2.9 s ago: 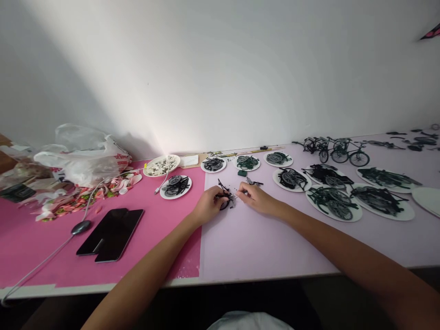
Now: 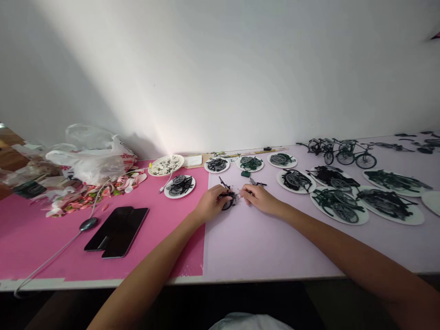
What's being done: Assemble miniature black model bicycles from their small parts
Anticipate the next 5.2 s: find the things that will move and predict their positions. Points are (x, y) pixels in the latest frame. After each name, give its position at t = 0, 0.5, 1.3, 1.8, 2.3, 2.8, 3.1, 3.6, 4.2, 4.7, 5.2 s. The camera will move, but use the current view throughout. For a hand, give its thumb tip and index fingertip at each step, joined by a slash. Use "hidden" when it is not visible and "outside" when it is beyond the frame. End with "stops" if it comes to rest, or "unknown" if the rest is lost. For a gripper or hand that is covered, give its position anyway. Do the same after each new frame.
black miniature bicycle frame: (228, 192) (228, 187) (230, 191) (232, 184) (231, 187) (231, 186) (230, 190) (229, 192) (221, 188) (212, 187) (213, 187)
small black screwdriver: (245, 192) (247, 187) (240, 210) stops
left hand: (231, 197)/(231, 197) (231, 198)/(235, 193) (233, 199)/(237, 193) (229, 188)/(230, 192) (230, 188)/(229, 190) (230, 189)/(228, 192) (229, 195)/(232, 191) (236, 199)/(236, 201) (231, 191)/(226, 195) (220, 188)/(218, 192) (220, 187)/(218, 189)
right hand: (240, 191)/(247, 200) (237, 192)/(249, 192) (239, 192)/(247, 195) (244, 185)/(256, 191) (242, 188)/(252, 194) (243, 185)/(255, 188) (242, 187)/(254, 190) (241, 189)/(253, 194) (243, 187)/(248, 191) (229, 222)/(225, 216) (233, 210)/(234, 214)

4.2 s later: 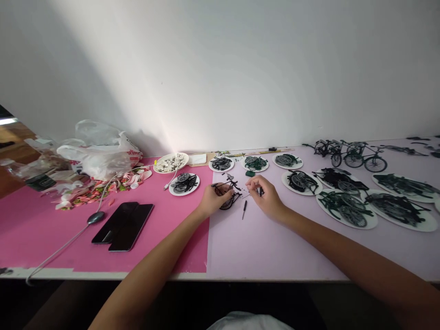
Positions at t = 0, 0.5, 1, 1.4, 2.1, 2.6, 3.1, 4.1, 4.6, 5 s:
black miniature bicycle frame: (226, 187) (217, 185) (218, 186) (218, 186) (216, 184) (218, 185) (223, 185) stops
black miniature spoked wheel: hidden (228, 199) (228, 199) (229, 199) (237, 192) (244, 184) (242, 187) stops
left hand: (236, 190)/(231, 194) (225, 186)/(222, 191) (225, 186)/(223, 187) (225, 186)/(223, 189) (226, 184)/(224, 182) (231, 186)/(229, 184) (236, 189)/(231, 193) (236, 190)/(230, 197) stops
right hand: (249, 186)/(253, 191) (234, 221)/(229, 215) (238, 209)/(238, 213) (235, 215)/(228, 212) (246, 191)/(244, 190) (251, 183)/(254, 180) (248, 186)/(253, 182) stops

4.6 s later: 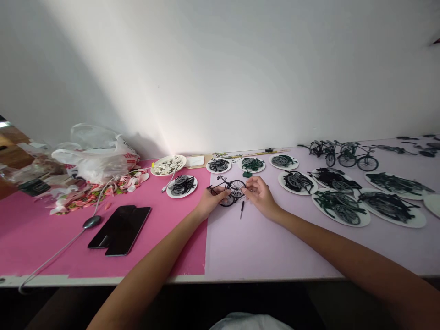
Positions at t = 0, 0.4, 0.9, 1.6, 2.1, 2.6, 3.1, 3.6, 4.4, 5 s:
right hand: (242, 189)/(249, 185) (242, 189)/(248, 185) (242, 189)/(247, 185) (245, 195)/(243, 197) (246, 194)/(247, 198) (252, 187)/(249, 191) (252, 185)/(251, 185) (246, 191)/(244, 189) (247, 186)/(246, 188) (244, 188)/(243, 188)

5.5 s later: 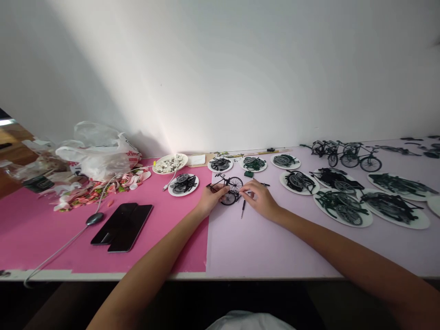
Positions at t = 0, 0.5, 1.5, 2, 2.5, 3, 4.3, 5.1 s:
black miniature spoked wheel: (235, 185) (237, 188) stops
left hand: (232, 187)/(227, 193) (233, 188)/(228, 195) (236, 191)/(232, 195) (237, 191)/(232, 198) (237, 192)/(230, 199) (241, 197)/(236, 197) (239, 196)/(236, 194) (238, 195)/(234, 193)
right hand: (241, 193)/(239, 193) (240, 196)/(236, 196) (240, 196)/(238, 197) (241, 193)/(240, 193) (242, 192)/(244, 184) (242, 191)/(244, 184) (241, 192)/(242, 191) (241, 192)/(242, 188)

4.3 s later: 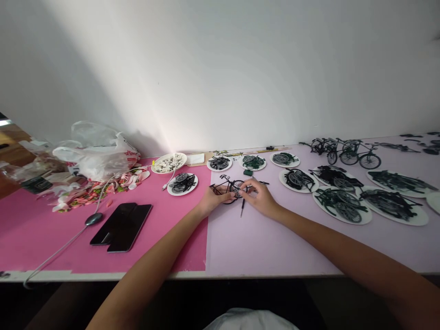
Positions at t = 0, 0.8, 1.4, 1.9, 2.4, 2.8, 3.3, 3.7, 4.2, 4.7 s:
black miniature bicycle frame: (223, 186) (222, 186) (219, 184) (217, 183) (216, 183) (216, 182) (215, 182) (212, 179) stops
black miniature spoked wheel: (239, 188) (239, 187) (236, 185) (233, 182) (232, 182) (231, 181) (231, 181) (227, 178) stops
left hand: (238, 195)/(235, 193) (237, 194)/(234, 192) (234, 190)/(230, 189) (231, 188)/(227, 188) (230, 187)/(226, 187) (229, 186)/(225, 187) (229, 186)/(225, 185) (226, 183)/(222, 183) stops
right hand: (240, 191)/(241, 190) (240, 190)/(241, 187) (254, 179)/(250, 178) (262, 177)/(256, 181) (259, 180)/(261, 183) (252, 186)/(252, 183) (251, 188)/(252, 186) (253, 184)/(254, 185) (242, 198)/(237, 196) (247, 189)/(241, 189)

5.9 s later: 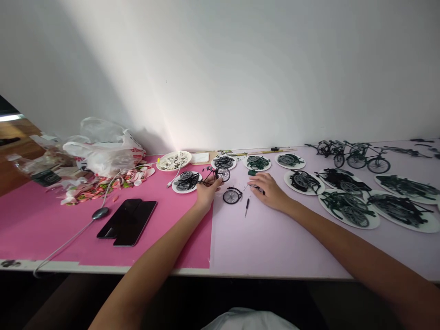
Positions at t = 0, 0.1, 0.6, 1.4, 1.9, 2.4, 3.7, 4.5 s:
black miniature wheel with mudguard: (232, 195) (232, 195) (232, 195) (244, 189) stops
right hand: (252, 188)/(246, 186) (247, 196)/(239, 189) (244, 201)/(237, 191) (243, 196)/(241, 191) (229, 208)/(224, 194) (229, 201)/(228, 205) (233, 201)/(233, 205) (244, 201)/(237, 205)

